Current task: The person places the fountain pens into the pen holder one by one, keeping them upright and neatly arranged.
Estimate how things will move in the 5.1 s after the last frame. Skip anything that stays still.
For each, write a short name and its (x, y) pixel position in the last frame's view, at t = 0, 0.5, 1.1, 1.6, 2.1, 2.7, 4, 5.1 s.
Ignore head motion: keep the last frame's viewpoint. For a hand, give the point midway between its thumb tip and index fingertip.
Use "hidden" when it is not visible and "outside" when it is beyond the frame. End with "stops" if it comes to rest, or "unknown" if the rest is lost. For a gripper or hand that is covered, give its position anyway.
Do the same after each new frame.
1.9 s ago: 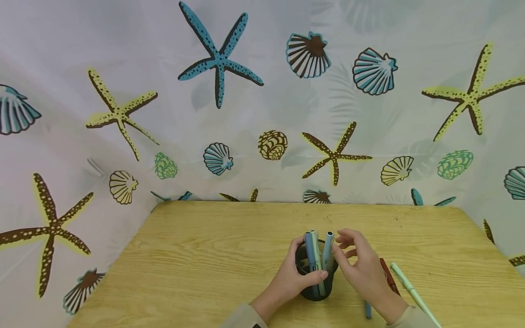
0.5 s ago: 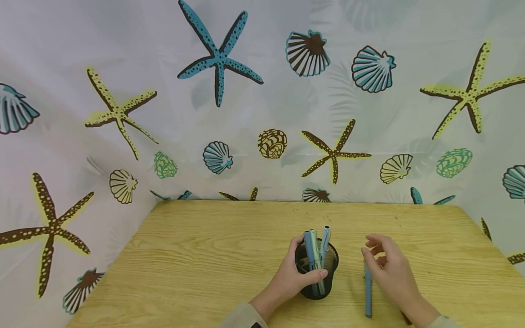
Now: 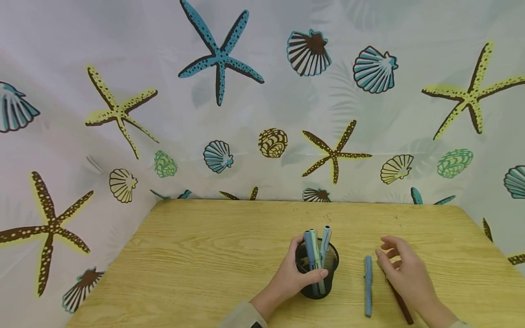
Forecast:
pale green fountain pen: (415, 291) (415, 291) (415, 291) (414, 293) (413, 294) (412, 288) (409, 254) (382, 240)
right hand: (353, 237) (365, 240) (372, 253) (373, 261) (372, 264) (373, 260) (373, 230) (357, 219)

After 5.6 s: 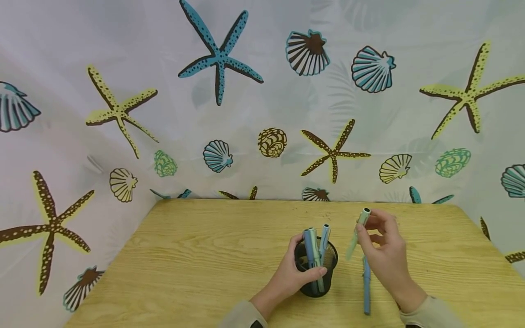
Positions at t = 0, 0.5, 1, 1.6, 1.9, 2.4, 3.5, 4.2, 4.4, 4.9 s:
pale green fountain pen: (358, 233) (343, 233) (336, 246) (312, 264) stops
right hand: (338, 215) (328, 213) (320, 223) (322, 227) (326, 229) (333, 231) (352, 234) (354, 241) (354, 244) (357, 251)

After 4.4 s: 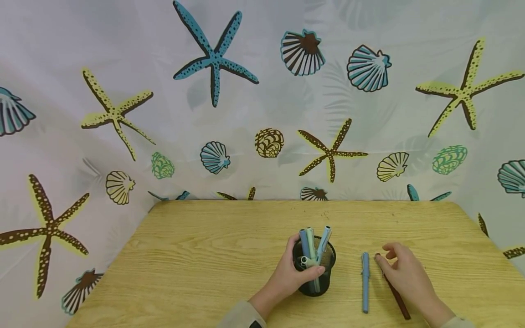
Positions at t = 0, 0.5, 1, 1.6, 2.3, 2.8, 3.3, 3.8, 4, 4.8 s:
dark red fountain pen: (393, 287) (393, 287) (391, 286) (392, 287) (393, 282) (393, 273) (385, 264) (376, 256) (372, 251) (355, 236)
right hand: (352, 243) (355, 250) (355, 254) (355, 258) (357, 252) (358, 243) (353, 234) (348, 227) (345, 225) (333, 214)

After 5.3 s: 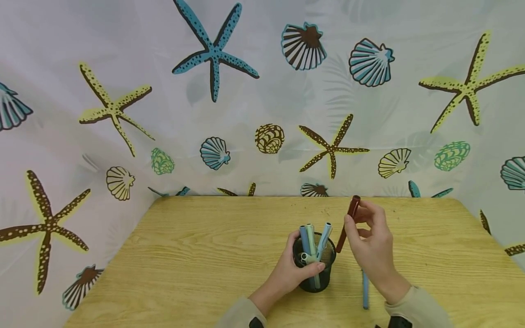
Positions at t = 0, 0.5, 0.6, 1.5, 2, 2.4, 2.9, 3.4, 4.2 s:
dark red fountain pen: (347, 224) (336, 227) (335, 229) (330, 241) (327, 250) stops
right hand: (329, 207) (318, 208) (318, 210) (313, 220) (313, 223) (317, 224) (325, 225) (331, 227) (336, 233)

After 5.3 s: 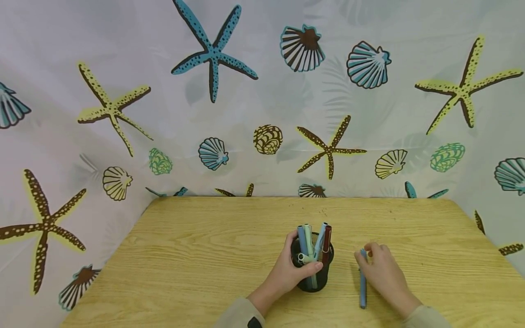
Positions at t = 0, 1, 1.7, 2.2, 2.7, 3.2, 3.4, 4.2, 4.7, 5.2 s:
blue fountain pen: (363, 278) (370, 276) (374, 276) (375, 270) (372, 260) (367, 253) (364, 249) (341, 235) hidden hidden
right hand: (337, 243) (339, 245) (340, 243) (340, 236) (338, 227) (337, 222) (337, 221) (328, 214) (319, 208) (311, 216)

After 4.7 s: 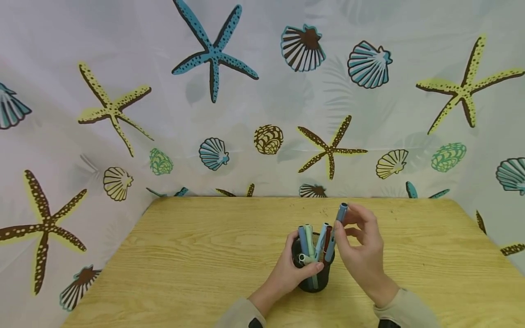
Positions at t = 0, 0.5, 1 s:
right hand: (320, 209) (312, 217) unknown

